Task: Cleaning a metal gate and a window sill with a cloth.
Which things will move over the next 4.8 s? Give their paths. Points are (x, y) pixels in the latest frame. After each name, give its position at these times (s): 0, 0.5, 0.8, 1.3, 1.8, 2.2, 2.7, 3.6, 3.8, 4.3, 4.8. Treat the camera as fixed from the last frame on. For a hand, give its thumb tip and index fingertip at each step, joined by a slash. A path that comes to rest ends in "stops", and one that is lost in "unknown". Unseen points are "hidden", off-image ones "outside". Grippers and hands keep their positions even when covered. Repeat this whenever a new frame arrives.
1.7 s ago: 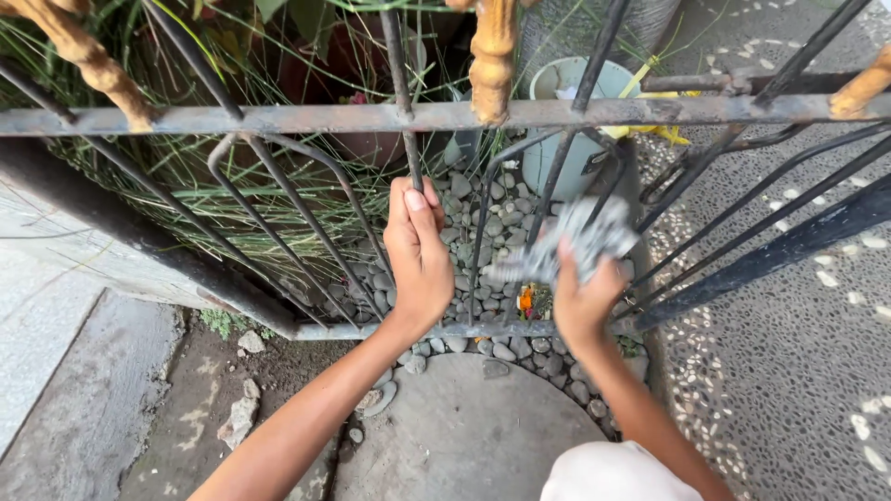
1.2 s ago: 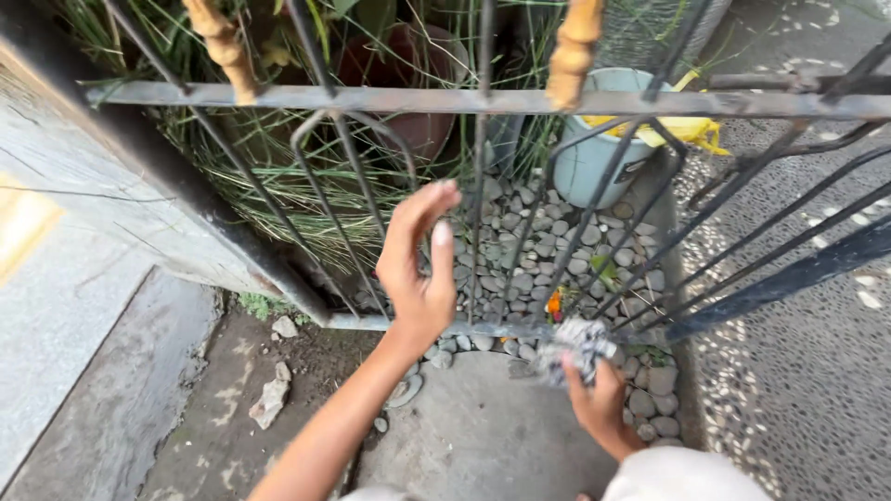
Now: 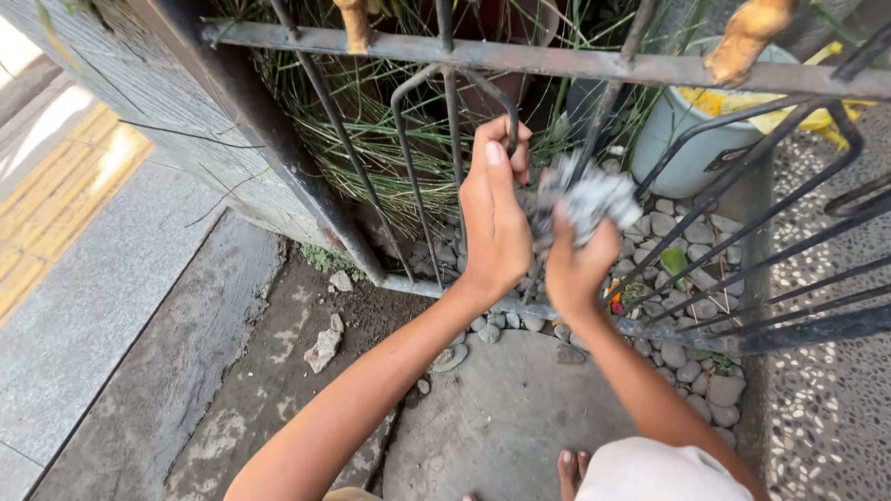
grey-and-white checked cloth: (588, 199) (534, 292) (550, 273) (546, 278) (527, 298) (574, 237) (599, 171) (558, 291) (524, 160) (501, 263) (506, 269)
left hand: (490, 144)/(526, 133) (487, 145)/(516, 130) (501, 139)/(531, 151) (505, 142)/(531, 156) (506, 138)/(533, 155) (508, 139)/(532, 156) (507, 154)/(516, 172) (457, 176)/(463, 159) (441, 212)/(449, 171) (437, 181)/(423, 154) (419, 172)/(427, 178)
right hand: (556, 213)/(559, 213) (520, 292)/(525, 296) (534, 274)/(539, 266) (531, 284)/(538, 277) (532, 305)/(537, 284) (549, 239)/(553, 222) (572, 171)/(585, 147) (550, 296)/(564, 281) (513, 164)/(539, 113) (497, 263)/(494, 247) (498, 276)/(496, 263)

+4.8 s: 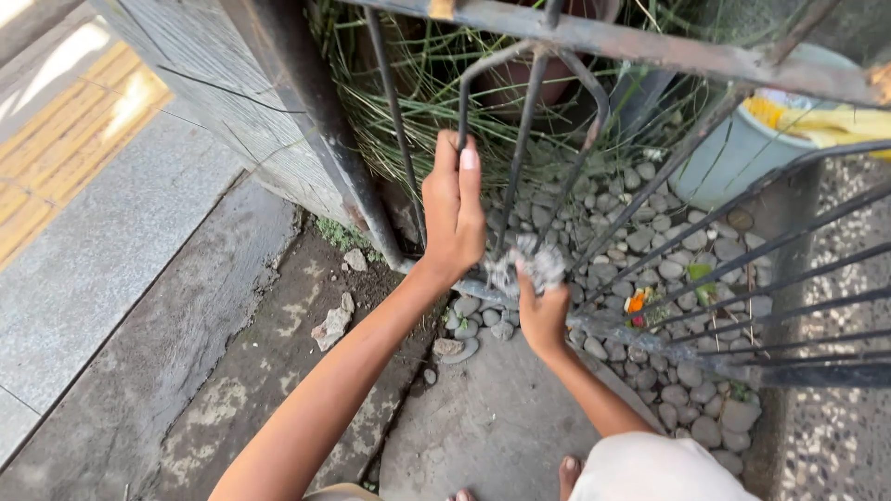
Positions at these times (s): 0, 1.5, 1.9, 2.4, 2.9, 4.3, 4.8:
grey-and-white checked cloth: (530, 264) (511, 278) (516, 273) (531, 270) (495, 170) (492, 264) (487, 273)
left hand: (468, 149)/(473, 157) (470, 144)/(466, 163) (457, 144)/(471, 162) (451, 139)/(469, 168) (462, 157)/(469, 157) (461, 139)/(473, 167) (464, 147)/(474, 171)
right hand: (521, 271)/(521, 257) (517, 295)/(529, 271) (522, 290)/(536, 262) (516, 293)/(533, 234) (493, 185)/(505, 157) (486, 268)/(487, 266) (485, 278)/(494, 266)

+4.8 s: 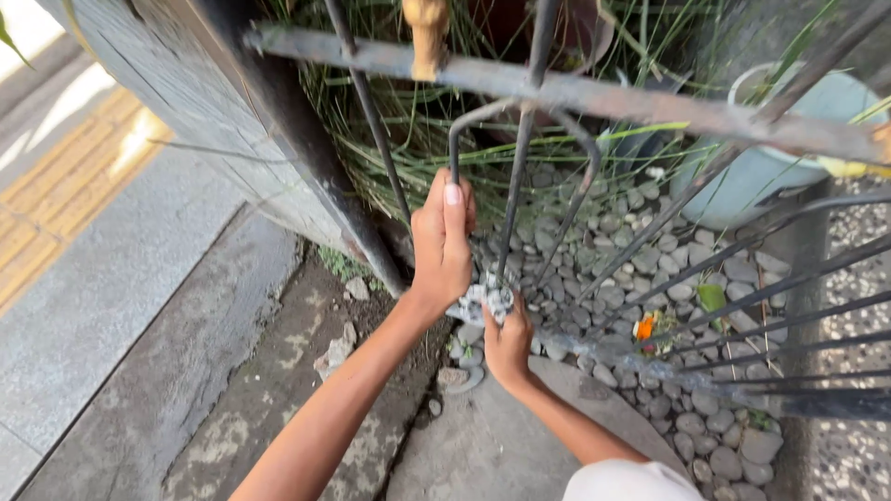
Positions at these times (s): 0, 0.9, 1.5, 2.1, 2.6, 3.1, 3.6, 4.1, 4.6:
grey-and-white checked cloth: (487, 299) (499, 275) (434, 190) (476, 210) (465, 281) (469, 289) (459, 309) (459, 286) (483, 330)
left hand: (453, 186)/(465, 208) (467, 210)/(473, 203) (360, 205)/(364, 174) (394, 169)/(400, 158) (403, 177)/(412, 171) (400, 175)/(412, 167) (403, 168)/(414, 163) (396, 169)/(410, 161) (371, 204)/(378, 153)
right hand: (486, 305)/(495, 292) (492, 283)/(496, 267) (440, 193)/(458, 144) (448, 220)/(456, 189) (458, 279)/(460, 278) (461, 291)/(464, 285) (460, 304)/(462, 303) (456, 289)/(456, 283) (475, 329)/(473, 328)

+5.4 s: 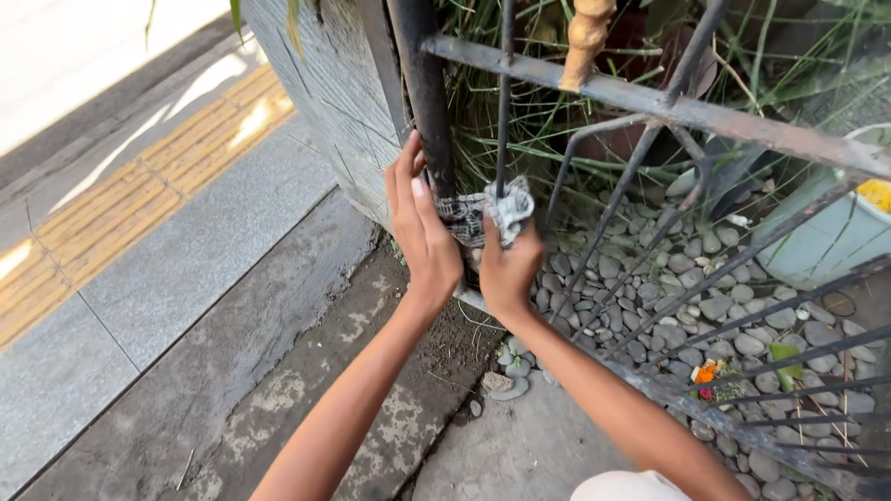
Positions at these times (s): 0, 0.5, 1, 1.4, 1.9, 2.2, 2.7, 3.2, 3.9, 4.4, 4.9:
grey-and-white checked cloth: (490, 213) (495, 213) (503, 247) (495, 287) (490, 306) (489, 304) (473, 253) (472, 263) (473, 230) (464, 307) (469, 204)
left hand: (415, 177)/(415, 134) (414, 183)/(422, 141) (421, 185)/(426, 144) (420, 186)/(420, 143) (425, 190)/(421, 142) (432, 186)/(417, 142) (443, 170)/(425, 135) (433, 166)/(417, 149) (435, 177)/(420, 168) (467, 266)/(450, 213) (477, 226)/(478, 199)
right hand: (488, 214)/(499, 197) (488, 220)/(500, 197) (492, 251)/(501, 246) (490, 288)/(493, 291) (492, 307)/(502, 321) (496, 309)/(505, 291) (468, 257)/(465, 257) (466, 271)/(466, 262) (459, 238)/(459, 236) (485, 281)/(472, 292) (502, 306)/(488, 293)

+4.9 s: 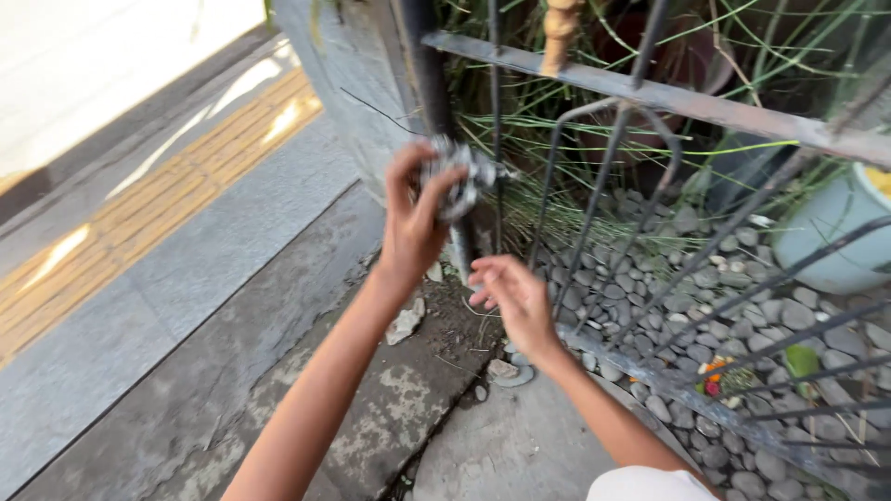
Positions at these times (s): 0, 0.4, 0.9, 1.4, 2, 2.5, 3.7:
grey-and-white checked cloth: (454, 177) (466, 212) (462, 180) (463, 291) (456, 267) (463, 282) (450, 207)
left hand: (462, 198)/(460, 170) (454, 213)/(463, 191) (462, 190)/(464, 169) (472, 286)/(475, 291) (419, 270)/(431, 272) (424, 272)/(441, 280) (423, 258)/(446, 276)
right hand: (488, 275)/(477, 265) (477, 302)/(469, 291) (473, 309)/(465, 306) (475, 298)/(486, 272) (466, 258)/(472, 253) (470, 275)/(486, 282) (459, 209)/(465, 200)

